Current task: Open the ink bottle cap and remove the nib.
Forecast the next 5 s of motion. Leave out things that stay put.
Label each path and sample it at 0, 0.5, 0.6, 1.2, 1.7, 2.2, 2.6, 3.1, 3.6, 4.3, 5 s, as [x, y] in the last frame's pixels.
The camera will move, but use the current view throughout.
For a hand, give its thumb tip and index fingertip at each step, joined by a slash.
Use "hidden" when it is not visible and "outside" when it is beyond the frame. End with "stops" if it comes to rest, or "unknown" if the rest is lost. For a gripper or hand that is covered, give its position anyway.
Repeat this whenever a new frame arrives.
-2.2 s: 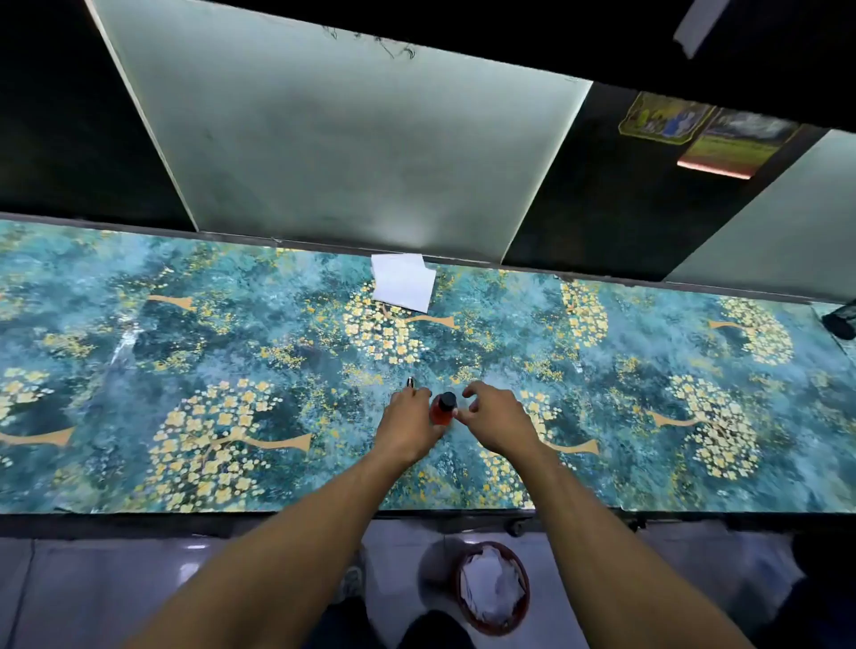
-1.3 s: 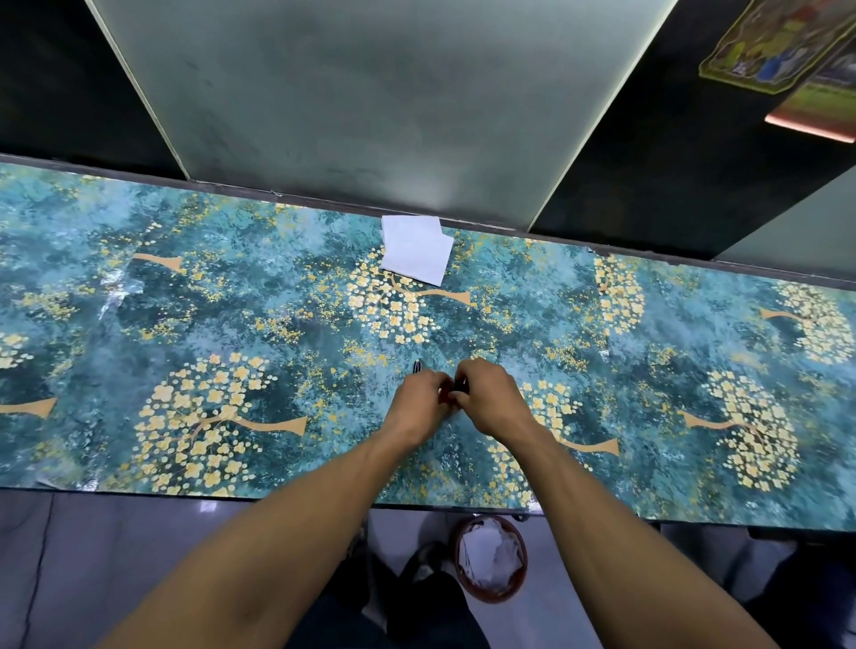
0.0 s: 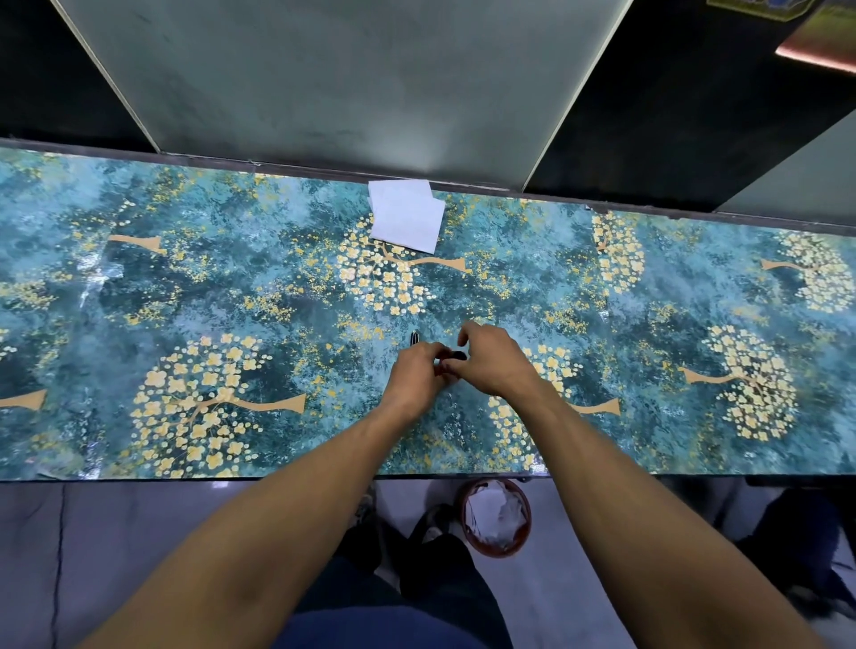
black round bottle cap: [457, 356] [456, 357] [456, 356] [456, 356] [492, 348] [494, 376] stops
black pen cap with clip: [413, 339] [413, 339] [413, 339] [413, 339] [413, 339] [413, 339] [413, 339] [411, 347] [414, 326] [427, 325] hidden
black pen barrel: hidden hidden hidden hidden hidden hidden [418, 372] [414, 375] [425, 375] [403, 398] [403, 383]
left hand: [450, 377]/[453, 359] [450, 377]/[453, 360] [448, 375]/[453, 362] [447, 375]/[452, 360] [452, 379]/[450, 357] [453, 383]/[452, 356] [437, 384]/[411, 361] [420, 383]/[414, 385] [426, 364]/[421, 366] [404, 386]/[398, 387] [406, 366]/[407, 360]
right hand: [445, 361]/[463, 346] [446, 363]/[465, 346] [448, 356]/[470, 347] [450, 361]/[463, 350] [491, 357]/[490, 349] [499, 381]/[500, 370] [530, 350]/[514, 330] [461, 317]/[464, 311] [411, 318]/[426, 326] [423, 314]/[443, 324] [399, 335]/[396, 334]

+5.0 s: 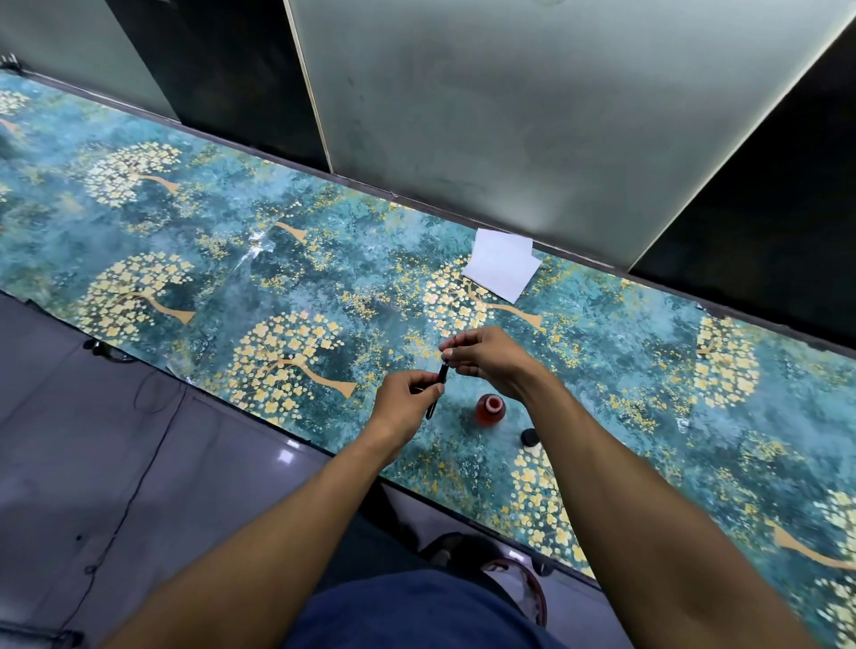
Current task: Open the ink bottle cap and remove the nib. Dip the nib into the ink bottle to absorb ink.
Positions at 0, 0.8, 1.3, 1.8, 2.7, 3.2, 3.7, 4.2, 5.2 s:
black pen barrel: [433, 400] [432, 412] [414, 422] [454, 405] [466, 395] [464, 389] [471, 381] [455, 369] [434, 391]
black pen nib section: [444, 368] [468, 359] [453, 379] [447, 373] stops
red pen ink converter: hidden hidden hidden hidden hidden [442, 400] [446, 379] [413, 363] [467, 370]
left hand: [441, 386]/[444, 382] [440, 405]/[434, 403] [425, 413]/[418, 410] [452, 390]/[454, 392] [461, 392]/[464, 396] [454, 387]/[458, 396] [447, 376]/[448, 379] [402, 351]/[395, 352] [462, 358]/[457, 353]
right hand: [445, 357]/[444, 357] [457, 351]/[473, 358] [448, 374]/[465, 375] [452, 378]/[455, 391] [480, 391]/[475, 389] [471, 386]/[468, 383] [479, 385]/[475, 380] [466, 374]/[465, 374] [469, 381]/[474, 384]

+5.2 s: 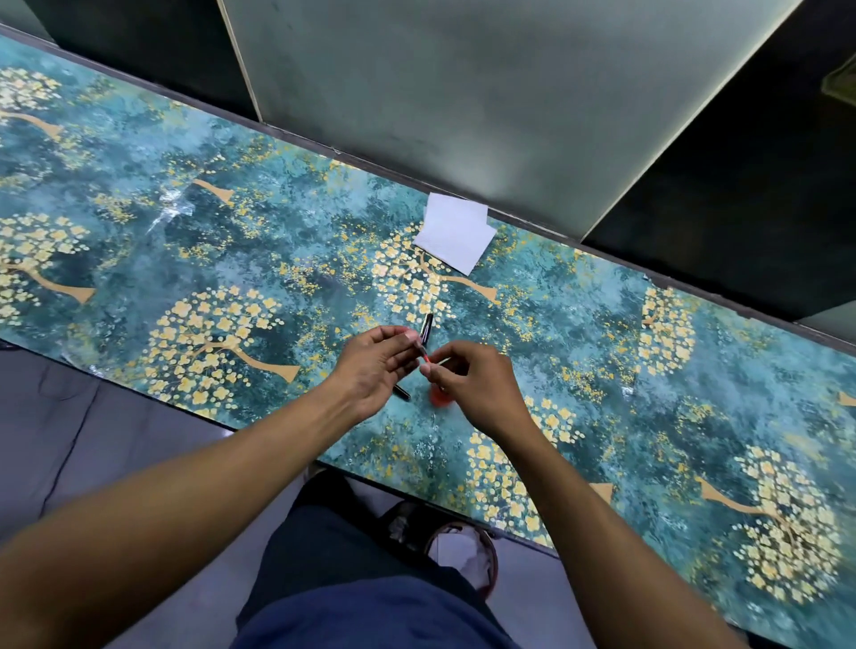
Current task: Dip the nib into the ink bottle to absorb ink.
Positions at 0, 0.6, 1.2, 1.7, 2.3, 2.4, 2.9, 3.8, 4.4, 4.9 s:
red pen ink converter: [421, 352] [451, 378] [460, 390] [460, 389] [457, 387] [456, 387] [455, 383] hidden hidden hidden
left hand: [415, 339]/[410, 334] [456, 377]/[460, 382] [466, 390]/[463, 396] [467, 391]/[465, 396] [465, 391]/[463, 398] [464, 390]/[461, 398] [464, 389]/[460, 392] [464, 386]/[461, 390] [463, 386]/[456, 390] [459, 386]/[454, 389]
right hand: [423, 365]/[429, 368] [462, 383]/[464, 400] [468, 393]/[470, 401] [468, 388]/[475, 403] [465, 385]/[474, 399] [464, 386]/[473, 393] [465, 380]/[469, 385] [468, 384]/[465, 385] stops

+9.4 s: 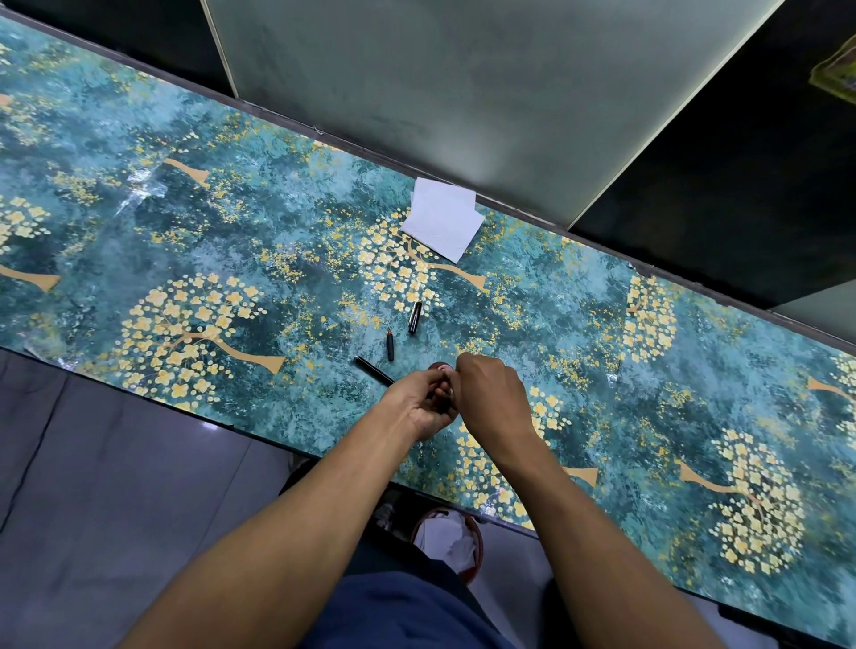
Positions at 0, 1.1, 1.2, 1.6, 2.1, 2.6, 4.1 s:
left hand: [454, 372]/[448, 378] [453, 375]/[448, 379] [454, 375]/[447, 379] [453, 375]/[446, 380] [452, 370]/[447, 376] [453, 372]/[450, 377] [457, 392]/[463, 393]
right hand: [455, 365]/[464, 378] [458, 375]/[459, 375] [457, 369]/[460, 374] [454, 371]/[460, 369] [456, 371]/[463, 368] [458, 376]/[461, 372] [472, 377]/[477, 394]

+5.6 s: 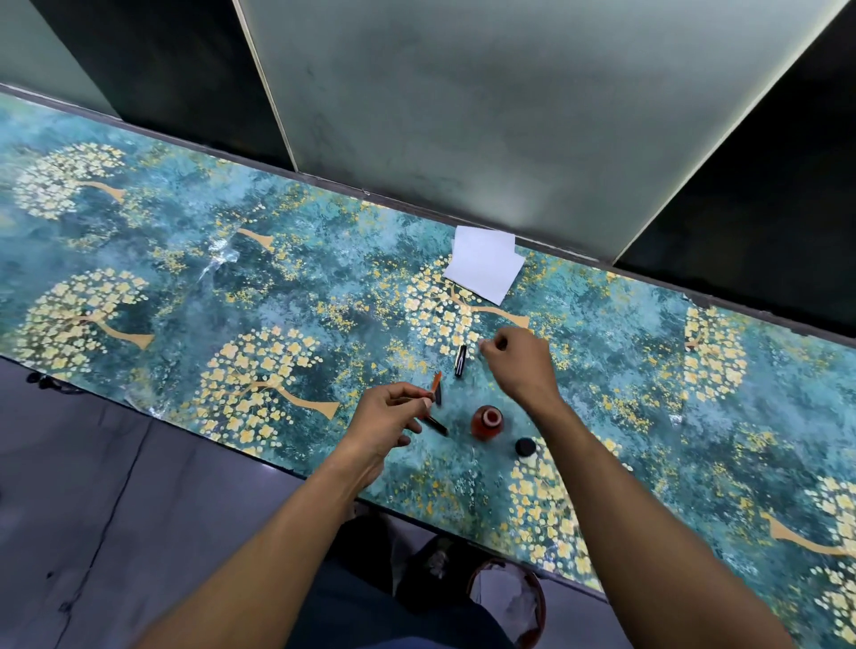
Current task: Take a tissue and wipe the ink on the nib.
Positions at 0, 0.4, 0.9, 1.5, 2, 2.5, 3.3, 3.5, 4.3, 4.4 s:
red pen ink converter: [433, 387] [418, 363] [400, 358] [406, 349] [405, 344] [430, 342] [445, 366] [449, 360] [463, 352] [466, 348]
white tissue: [484, 270] [484, 270] [481, 263] [477, 266] [472, 270] [459, 311] [490, 300] [499, 310] [497, 311] [490, 311]
left hand: [428, 404]/[432, 404] [412, 378]/[418, 379] [394, 374]/[399, 373] [398, 364]/[405, 364] [397, 360]/[404, 360] [428, 361]/[434, 362] [442, 385]/[450, 382] [444, 378]/[452, 377] [458, 369]/[466, 369] [462, 367]/[468, 366]
right hand: [485, 341]/[496, 361] [497, 306]/[497, 303] [486, 278]/[518, 271] [479, 287]/[509, 300] [491, 288]/[508, 280] [485, 328]/[488, 327] [511, 308]/[524, 304] [530, 321]/[533, 315] [534, 318]/[533, 315] [522, 315]/[525, 313]

